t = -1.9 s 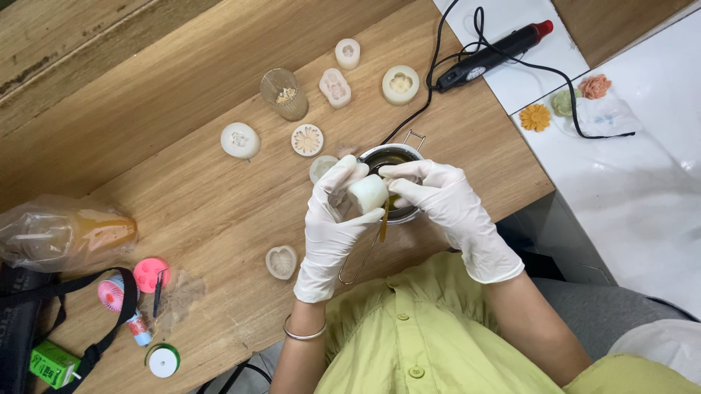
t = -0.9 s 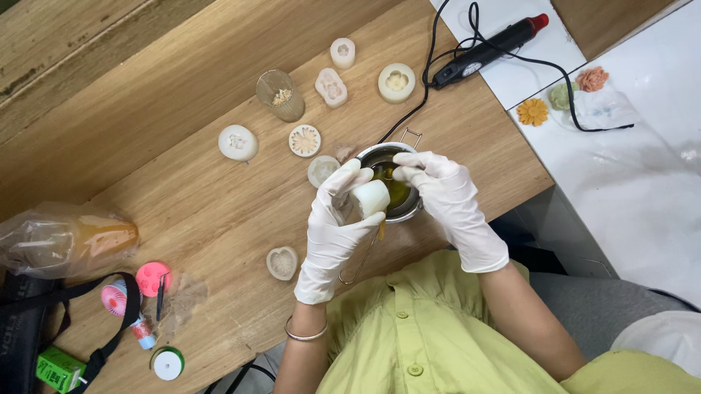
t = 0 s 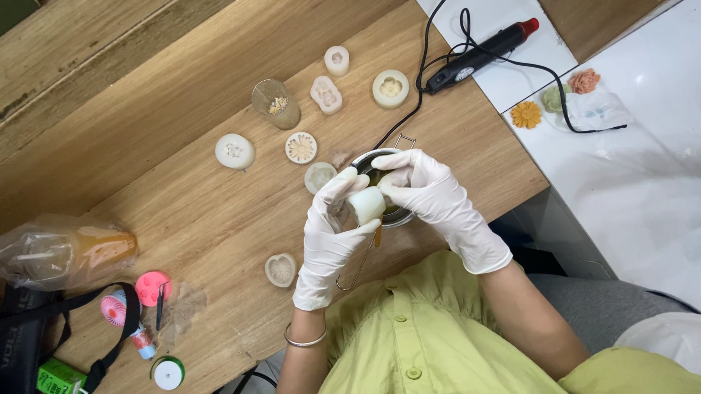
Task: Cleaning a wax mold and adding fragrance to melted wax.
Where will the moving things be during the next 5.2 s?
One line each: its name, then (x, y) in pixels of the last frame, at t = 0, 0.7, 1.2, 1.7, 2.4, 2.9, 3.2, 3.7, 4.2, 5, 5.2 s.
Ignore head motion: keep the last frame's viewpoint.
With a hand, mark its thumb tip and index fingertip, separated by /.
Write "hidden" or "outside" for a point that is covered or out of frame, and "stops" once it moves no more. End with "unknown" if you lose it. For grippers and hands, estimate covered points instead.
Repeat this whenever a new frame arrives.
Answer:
small white cylindrical silicone mold: (367, 205) (364, 200) (367, 206) (369, 207) (364, 203) (377, 196) (381, 197) (386, 198) (374, 187) (360, 189) (359, 190)
left hand: (381, 226)/(350, 175) (379, 219)/(347, 175) (374, 220)/(345, 178) (380, 220)/(353, 176) (381, 215)/(341, 165) (369, 205)/(373, 193) (362, 203)/(373, 197) (367, 201)/(389, 198) (368, 198)/(372, 196) (360, 200)/(363, 198) (358, 202)/(361, 200)
right hand: (384, 188)/(380, 166) (375, 195)/(376, 182) (396, 173)/(393, 161) (377, 195)/(381, 165) (395, 182)/(388, 170) (395, 190)/(388, 181) (401, 191)/(391, 182) (412, 190)/(400, 189) (409, 183)/(399, 173) (383, 183)/(373, 176) (383, 182)/(379, 179)

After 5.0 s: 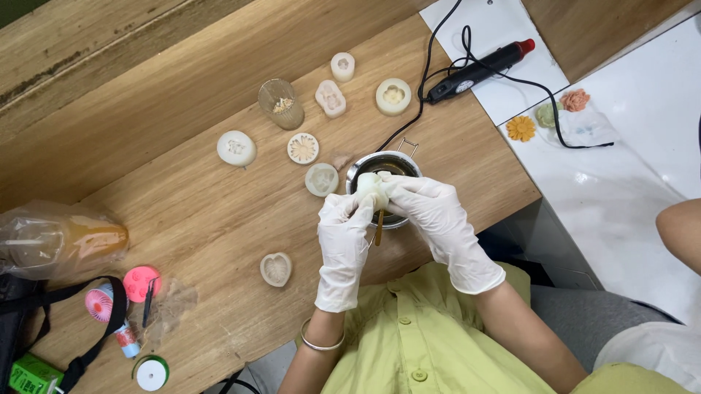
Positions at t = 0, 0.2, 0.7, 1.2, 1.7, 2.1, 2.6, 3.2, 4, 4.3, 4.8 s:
small white cylindrical silicone mold: (371, 192) (370, 193) (354, 197) (473, 280) (485, 314) (411, 227) (408, 288) (411, 285) (441, 196) stops
left hand: (371, 202)/(374, 201) (368, 204)/(371, 203) (339, 200)/(355, 190) (475, 287)/(479, 248) (487, 319)/(490, 302) (413, 226)/(419, 204) (409, 285)/(407, 275) (405, 287)/(396, 281) (369, 276)/(366, 297) (338, 269)/(343, 291) (316, 253)/(323, 271)
right hand: (396, 186)/(385, 180) (396, 185)/(389, 183) (448, 147)/(415, 142) (502, 134)/(462, 102) (470, 164)/(467, 123) (451, 211)/(420, 211) (426, 285)/(428, 282) (412, 291)/(427, 292) (445, 192)/(458, 189) (432, 213)/(432, 215) (392, 230)/(392, 230)

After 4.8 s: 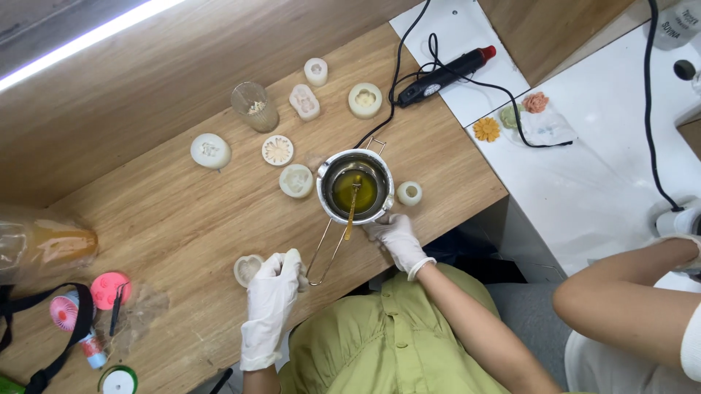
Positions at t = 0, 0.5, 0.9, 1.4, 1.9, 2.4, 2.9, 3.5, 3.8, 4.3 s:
steel melting pot with wire handle: (355, 186) (365, 197) (368, 195) (364, 190) (366, 193) (368, 193) (366, 200) (365, 197) stops
long gold spoon: (353, 210) (353, 210) (353, 209) (379, 177) (418, 200) (410, 207) (413, 204) (421, 202) (458, 195) (441, 197)
left hand: (295, 252)/(303, 270) (333, 244)/(329, 240) (347, 239)/(358, 258) (353, 234)/(362, 264) (356, 236)/(365, 264) (364, 239)/(372, 266) stops
right hand: (373, 229)/(373, 229) (369, 253)/(372, 226) (350, 230)/(345, 212) (373, 172)/(371, 178) (439, 198)/(426, 196) (440, 194)/(422, 201) (435, 188)/(420, 196) (456, 186)/(438, 193) (492, 184)/(475, 189) (456, 206)/(450, 203)

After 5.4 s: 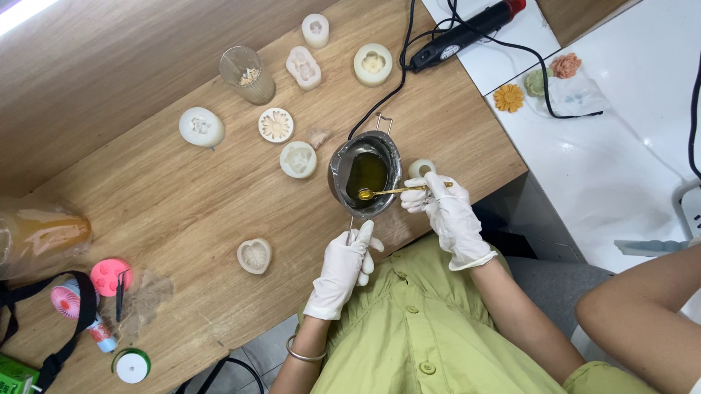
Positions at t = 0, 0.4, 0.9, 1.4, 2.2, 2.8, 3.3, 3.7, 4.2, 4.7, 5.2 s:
steel melting pot with wire handle: (365, 174) (364, 174) (364, 173) (367, 173) (369, 173) (368, 172) (369, 174) (370, 175) (369, 176) (368, 173) (326, 170)
long gold spoon: (403, 189) (432, 181) (462, 174) (456, 179) (405, 193) (471, 177) (449, 182) (406, 192) (403, 195) (449, 186) (469, 178)
left hand: (369, 225)/(377, 250) (369, 224)/(376, 249) (369, 223)/(376, 249) (371, 224)/(378, 250) (374, 224)/(380, 250) (372, 224)/(379, 249) (373, 224)/(380, 249) (375, 226)/(382, 252) (373, 227)/(381, 253) (373, 226)/(380, 251) (340, 225)/(354, 254)
right hand: (434, 174)/(417, 179) (470, 168)/(444, 176) (490, 171)/(474, 172) (477, 186)/(459, 179) (437, 179)/(415, 187) (507, 171)/(485, 175) (457, 200)/(455, 187) (437, 182)/(415, 187) (433, 182)/(412, 190) (485, 178)/(458, 182) (495, 175)/(477, 177)

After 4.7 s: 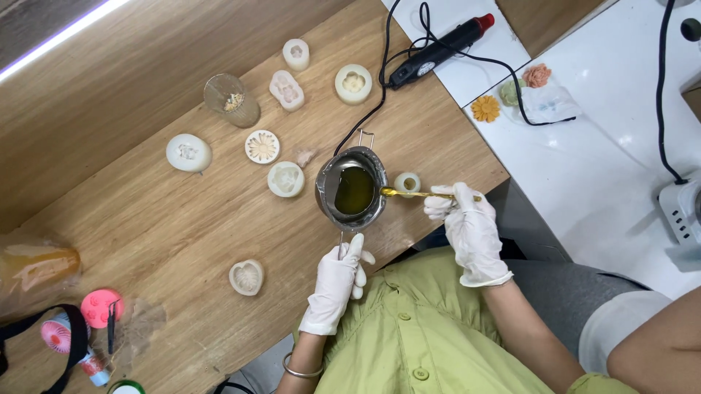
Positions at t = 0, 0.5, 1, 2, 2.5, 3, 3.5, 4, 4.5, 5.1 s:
small white cylindrical silicone mold: (407, 184) (407, 184) (407, 184) (407, 184) (407, 184) (398, 185) (343, 226) stops
steel melting pot with wire handle: (352, 187) (310, 186) (314, 194) (244, 231) (225, 227) (236, 228) (243, 232) (261, 225) (290, 218) (304, 210)
long gold spoon: (428, 195) (447, 186) (414, 200) (255, 234) (255, 234) (255, 234) (255, 234) (272, 233) (287, 225) (330, 235)
cream electric hot plate: hidden (363, 188) (363, 188) (360, 178) (359, 143) (351, 145) stops
left hand: (359, 238)/(368, 262) (326, 239)/(342, 267) (330, 249)/(348, 276) (272, 283)/(301, 302) (254, 278)/(283, 298) (259, 279)/(288, 299) (264, 282)/(292, 304) (279, 280)/(305, 304) (306, 275)/(325, 301) (317, 267)/(331, 292)
right hand: (464, 185)/(438, 190) (473, 182)/(457, 185) (439, 207)/(425, 197) (336, 229)/(344, 203) (345, 197)/(358, 179) (395, 196)/(400, 161) (347, 235)/(341, 207) (334, 232)/(340, 203) (330, 215)/(319, 210) (376, 217)/(359, 219)

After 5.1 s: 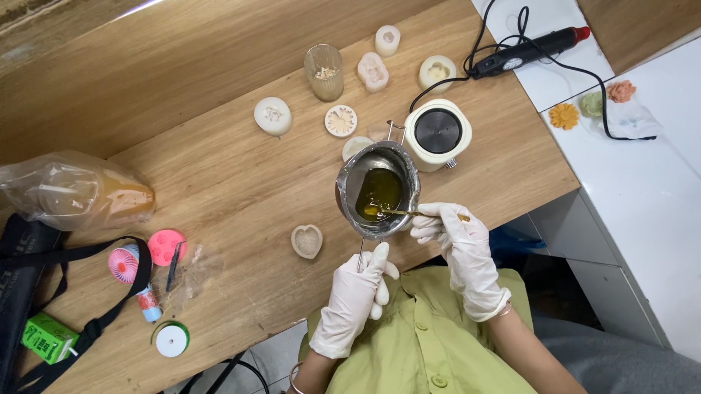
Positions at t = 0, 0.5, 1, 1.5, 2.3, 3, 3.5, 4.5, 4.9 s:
steel melting pot with wire handle: (377, 189) (372, 189) (339, 192) (353, 192) (378, 187) (350, 192) (358, 190) (367, 186) (347, 190)
long gold spoon: (413, 213) (431, 216) (439, 214) (426, 218) (415, 211) (441, 214) (432, 213) (433, 211) (442, 214)
left hand: (383, 247)/(391, 275) (379, 244)/(387, 272) (351, 240)/(363, 266) (362, 241)/(372, 267) (384, 239)/(387, 265) (359, 240)/(368, 265) (367, 240)/(374, 266) (375, 238)/(380, 262) (358, 239)/(367, 263)
right hand: (448, 208)/(427, 209) (467, 211)/(446, 212) (462, 213)/(447, 212) (437, 243)/(430, 229) (446, 208)/(425, 209) (464, 211)/(447, 212) (443, 237)/(435, 225) (466, 211)/(442, 211) (466, 216)/(450, 216)

